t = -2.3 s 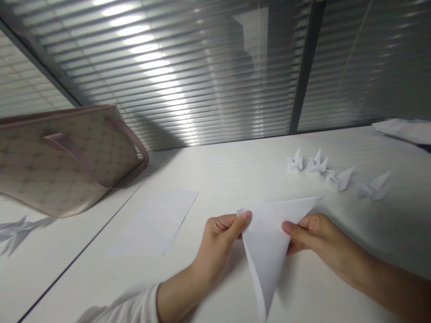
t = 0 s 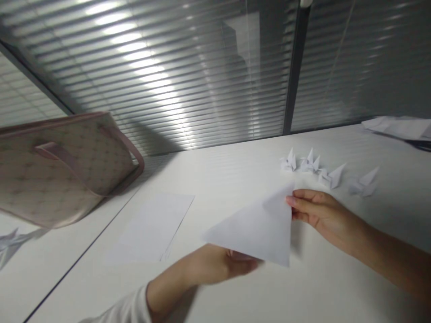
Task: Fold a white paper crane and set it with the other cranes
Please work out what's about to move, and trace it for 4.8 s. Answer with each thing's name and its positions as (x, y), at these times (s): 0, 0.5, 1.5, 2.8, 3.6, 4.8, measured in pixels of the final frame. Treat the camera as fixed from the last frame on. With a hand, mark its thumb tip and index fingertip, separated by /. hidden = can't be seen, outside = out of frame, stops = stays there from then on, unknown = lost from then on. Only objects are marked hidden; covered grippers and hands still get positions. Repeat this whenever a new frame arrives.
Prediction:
white folded paper triangle: (263, 232) (266, 287) (266, 290) (269, 297) (272, 296) (277, 268)
left hand: (260, 263)/(262, 252) (276, 259)/(276, 271) (275, 258)/(269, 274) (284, 271)/(268, 290) (286, 272)/(268, 291) (268, 253)/(268, 274)
right hand: (284, 201)/(281, 208) (266, 248)/(263, 250) (266, 248)/(261, 250) (267, 229)/(268, 246) (263, 242)/(265, 250) (267, 231)/(273, 241)

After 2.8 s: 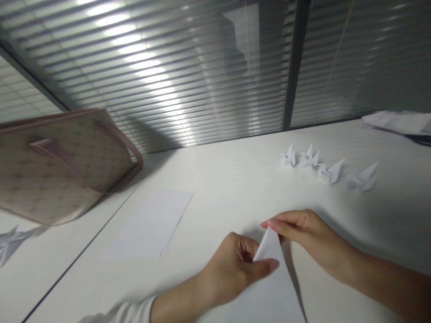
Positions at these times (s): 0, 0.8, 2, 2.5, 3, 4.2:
white folded paper triangle: (268, 289) (270, 288) (276, 261) (274, 259) (271, 260) (284, 232)
left hand: (282, 264)/(267, 282) (284, 265)/(267, 283) (267, 246)/(267, 267) (268, 246)/(267, 266) (265, 247)/(262, 267) (258, 232)/(261, 258)
right hand: (266, 223)/(267, 240) (262, 236)/(264, 244) (266, 226)/(272, 235) (269, 220)/(270, 224) (282, 194)/(277, 201) (285, 190)/(289, 204)

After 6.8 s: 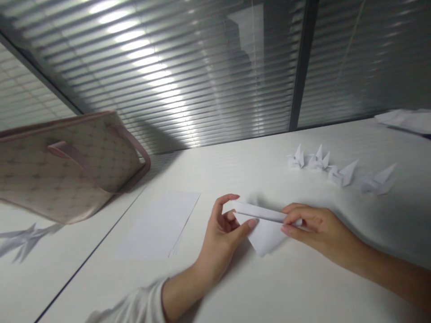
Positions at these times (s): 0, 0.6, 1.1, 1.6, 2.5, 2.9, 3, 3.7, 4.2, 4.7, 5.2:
white folded paper triangle: (265, 226) (265, 231) (278, 240) (268, 224) (272, 232) (273, 234) (273, 234) (275, 234) (276, 233) (275, 226) (268, 218)
left hand: (257, 221)/(240, 198) (249, 212)/(244, 217) (263, 230)/(255, 210) (275, 249)/(279, 234) (258, 215)/(256, 233) (257, 215)/(259, 227) (256, 215)/(256, 219) (253, 214)/(258, 226) (252, 215)/(256, 226) (248, 213)/(253, 214) (241, 206)/(244, 205)
right hand: (280, 229)/(285, 236) (282, 231)/(286, 235) (286, 241)/(288, 246) (281, 230)/(287, 235) (280, 224)/(278, 221) (281, 227)/(274, 220) (280, 226)/(274, 220) (282, 227)/(276, 222) (281, 224)/(275, 220) (285, 215)/(281, 211) (290, 207)/(286, 201)

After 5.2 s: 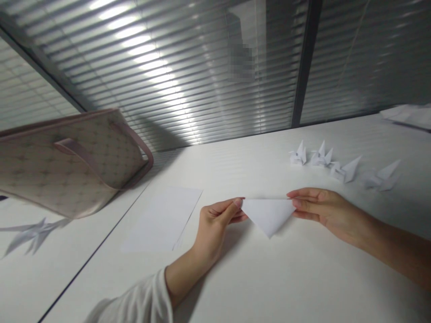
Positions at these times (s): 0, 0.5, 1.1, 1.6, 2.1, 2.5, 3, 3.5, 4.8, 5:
white folded paper triangle: (269, 214) (270, 211) (266, 207) (282, 215) (283, 217) (282, 218) (283, 251) (278, 247) (279, 241) (276, 237)
left hand: (243, 201)/(246, 200) (243, 200)/(245, 198) (239, 198)/(240, 196) (250, 206)/(253, 204) (253, 211)/(258, 216) (245, 207)/(256, 213) (278, 244)/(265, 273) (273, 236)/(268, 265) (271, 232)/(267, 261) (270, 230)/(266, 259)
right hand: (291, 202)/(287, 197) (291, 199)/(287, 205) (299, 195)/(282, 197) (290, 196)/(280, 210) (293, 198)/(283, 213) (290, 199)/(286, 216) (280, 228)/(288, 243) (282, 220)/(285, 231) (280, 239)/(282, 256) (279, 241)/(278, 260)

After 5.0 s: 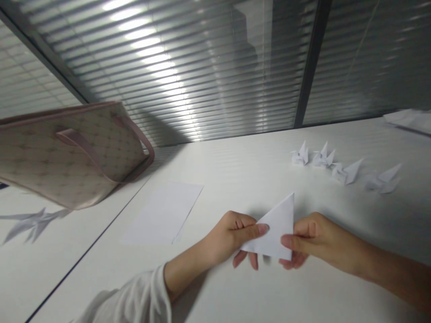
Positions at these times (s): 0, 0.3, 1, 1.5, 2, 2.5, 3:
white folded paper triangle: (275, 234) (268, 219) (267, 210) (269, 214) (270, 216) (273, 220) (279, 199)
left hand: (269, 227)/(265, 255) (261, 214)/(259, 241) (261, 210)/(272, 233) (264, 213)/(269, 244) (262, 214)/(265, 244) (265, 217)/(268, 250) (262, 214)/(261, 228)
right hand: (278, 238)/(277, 256) (279, 232)/(278, 247) (282, 219)/(290, 242) (278, 218)/(290, 246) (286, 217)/(277, 247) (284, 220)/(289, 256) (289, 204)/(289, 231)

